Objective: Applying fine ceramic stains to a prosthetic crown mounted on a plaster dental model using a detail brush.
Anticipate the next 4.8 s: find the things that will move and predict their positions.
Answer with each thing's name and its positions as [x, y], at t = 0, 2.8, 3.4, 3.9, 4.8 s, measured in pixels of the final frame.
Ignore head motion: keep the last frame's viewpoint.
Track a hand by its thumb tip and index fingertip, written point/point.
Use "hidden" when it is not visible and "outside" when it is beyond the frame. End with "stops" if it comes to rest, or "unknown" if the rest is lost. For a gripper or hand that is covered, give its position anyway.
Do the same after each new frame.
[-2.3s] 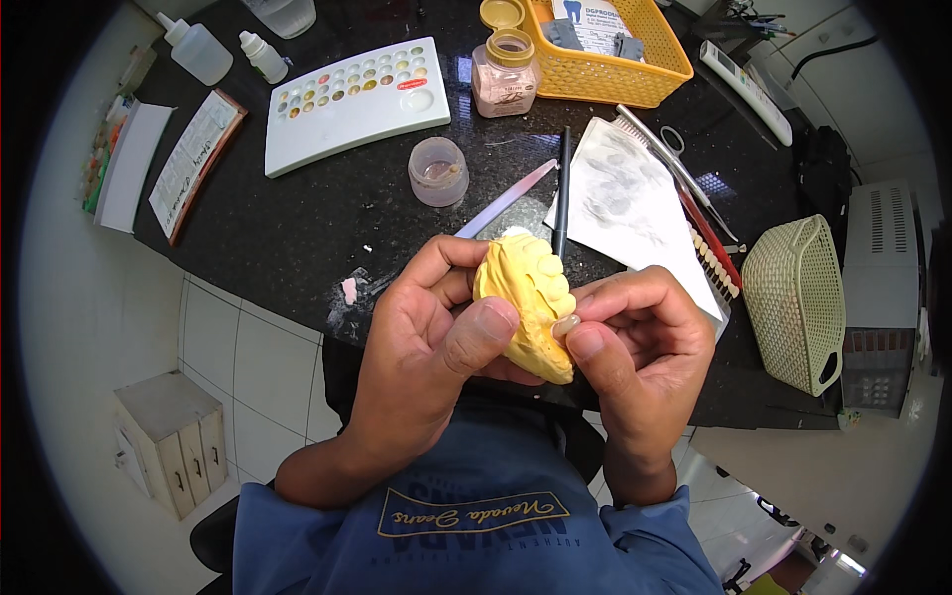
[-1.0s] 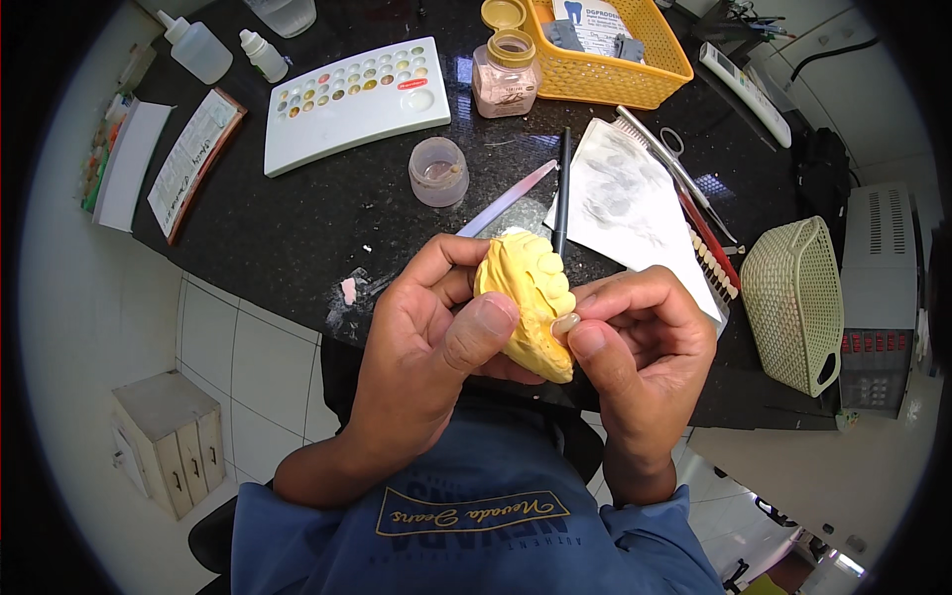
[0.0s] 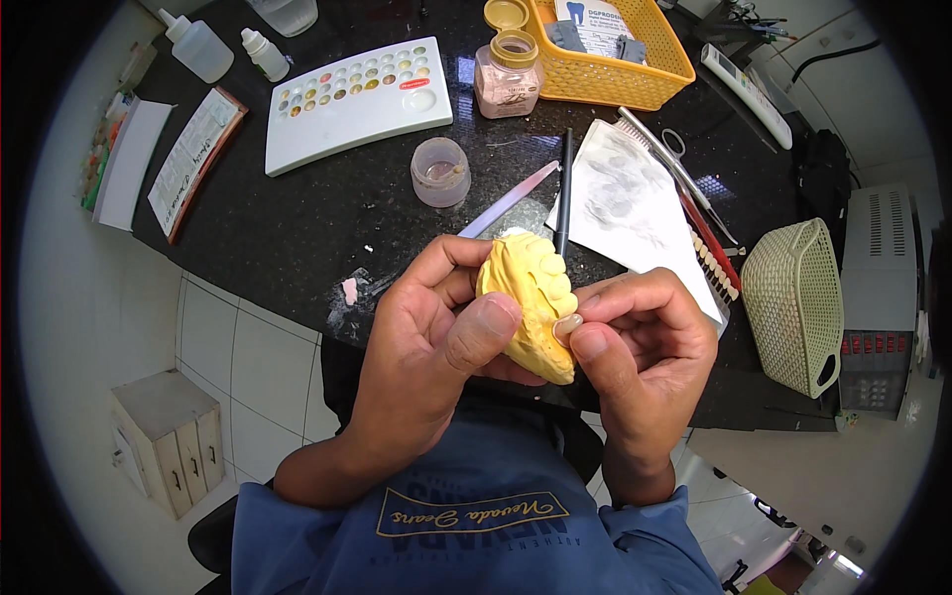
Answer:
yellow plaster dental model: hidden [530, 305] [509, 317] [487, 309] [471, 271]
small ceramic dental crown: [568, 324] hidden [619, 308] [643, 296] [634, 317]

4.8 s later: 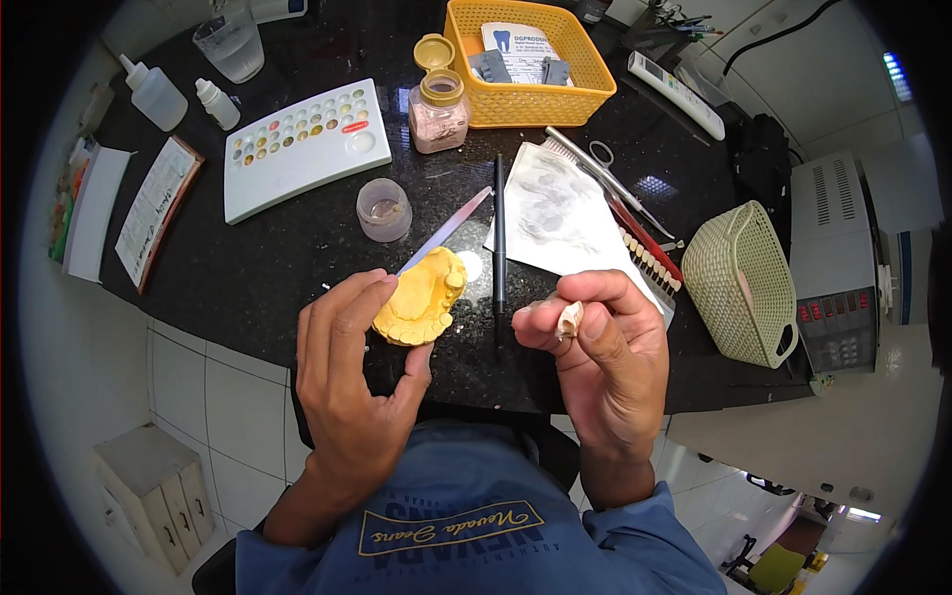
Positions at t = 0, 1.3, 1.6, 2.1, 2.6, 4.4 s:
small ceramic dental crown: [570, 320] [536, 326] [523, 338] [338, 327] [332, 342] [363, 371]
black detail brush: [500, 245] [500, 245] [500, 245] [513, 226] [634, 267] [428, 423]
left hand: [402, 345]/[389, 286] [522, 342]/[511, 315] [499, 348]/[489, 324] [330, 343]/[314, 319] [340, 359]/[314, 326] [373, 378]/[339, 358]
right hand: [590, 314]/[561, 290] [556, 315]/[520, 318] [556, 328]/[507, 323] [510, 283]/[532, 265] [598, 286]/[623, 248] [429, 443]/[440, 423]

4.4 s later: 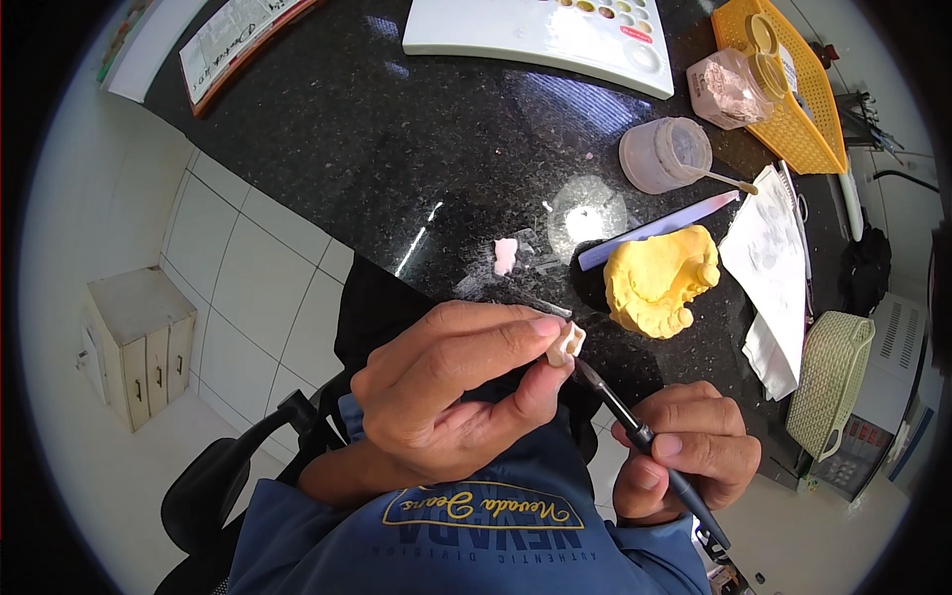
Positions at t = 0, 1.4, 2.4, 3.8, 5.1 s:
small ceramic dental crown: [567, 344] [532, 342] [466, 339] [572, 355] [580, 361]
black detail brush: [649, 443] [899, 339] hidden [662, 459] [657, 459]
left hand: [564, 352]/[549, 318] [527, 351]/[511, 322] [472, 352]/[448, 318] [563, 361]/[559, 329] [574, 370]/[571, 342]
right hand: [608, 453]/[652, 443] [916, 371]/[910, 311] unknown

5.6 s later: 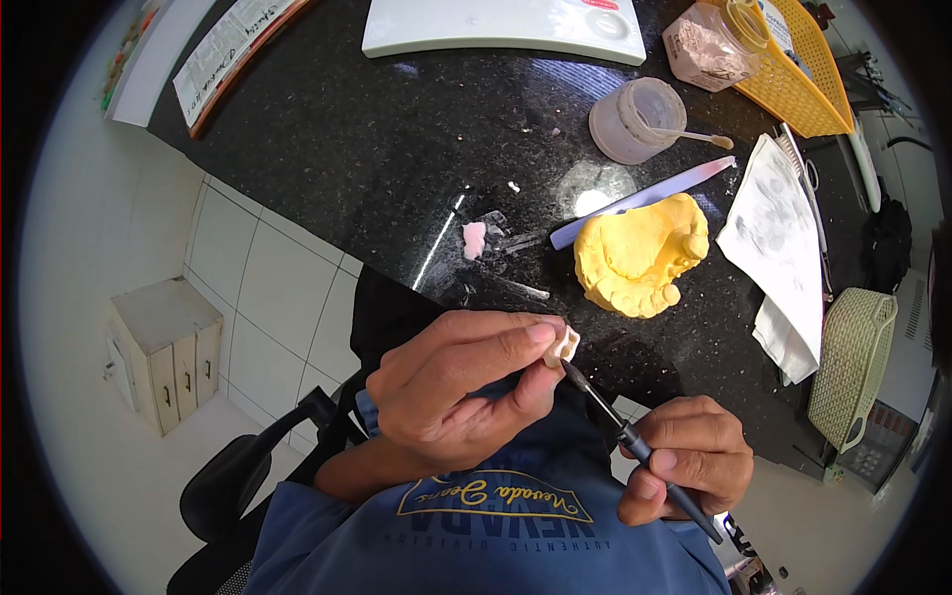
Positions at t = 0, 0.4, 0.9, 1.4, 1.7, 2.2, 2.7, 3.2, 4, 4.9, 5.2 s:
small ceramic dental crown: [560, 346] [559, 345] [566, 344] [651, 376] [685, 367] [672, 376] [657, 385] [641, 395] [542, 366] [431, 340] [443, 348]
black detail brush: [643, 452] [644, 453] [649, 454] [781, 267] [847, 346] [800, 371] [803, 378] [872, 353] [744, 397] [591, 387] [585, 383]
stained white paper tissue: [773, 245] [773, 245] [773, 245] [751, 199] [735, 251] [716, 296] [713, 294] [792, 274] [783, 243] stops
right hand: [602, 482]/[647, 459] [607, 478]/[654, 461] [623, 479]/[677, 465] [750, 275]/[763, 240] [761, 341]/[787, 309] [711, 397]/[734, 363] [716, 401]/[739, 360] [869, 287]/[892, 256] [732, 454]/[743, 389] [546, 369]/[592, 361] [546, 366]/[594, 360]

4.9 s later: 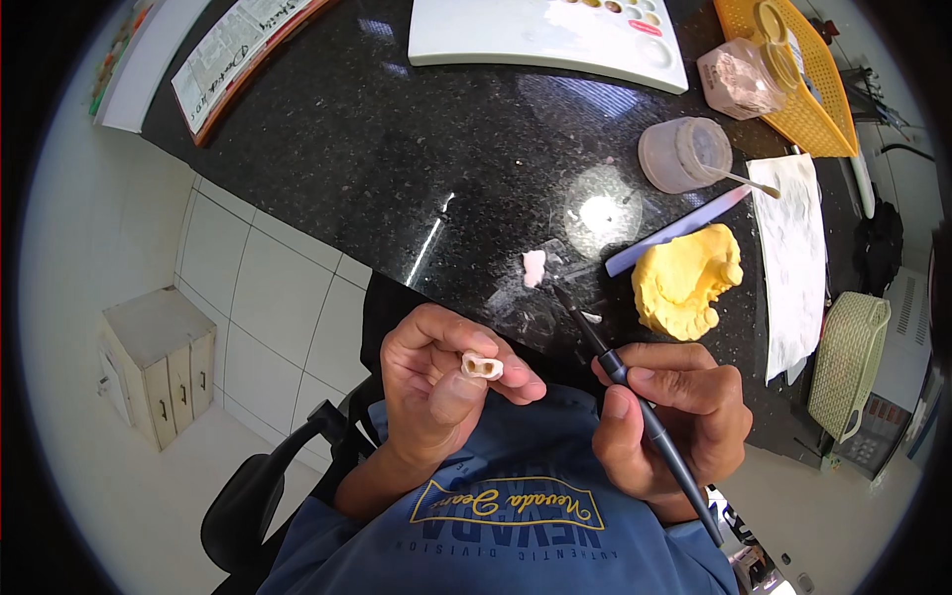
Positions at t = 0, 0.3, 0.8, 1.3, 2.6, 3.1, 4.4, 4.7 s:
small ceramic dental crown: [482, 366] [491, 371] [501, 348] [457, 332] [455, 334] [452, 364] [467, 359] [471, 355]
black detail brush: [637, 402] [630, 398] [847, 337] hidden [679, 435] [626, 396] stops
left hand: [478, 369]/[478, 345] [483, 366]/[481, 345] [492, 343]/[491, 326] [458, 332]/[457, 318] [445, 335]/[445, 310] [449, 356]/[443, 328] [462, 358]/[452, 331] [464, 353]/[450, 319]
right hand: [593, 387]/[638, 378] [592, 384]/[639, 377] [835, 377]/[853, 324] unknown

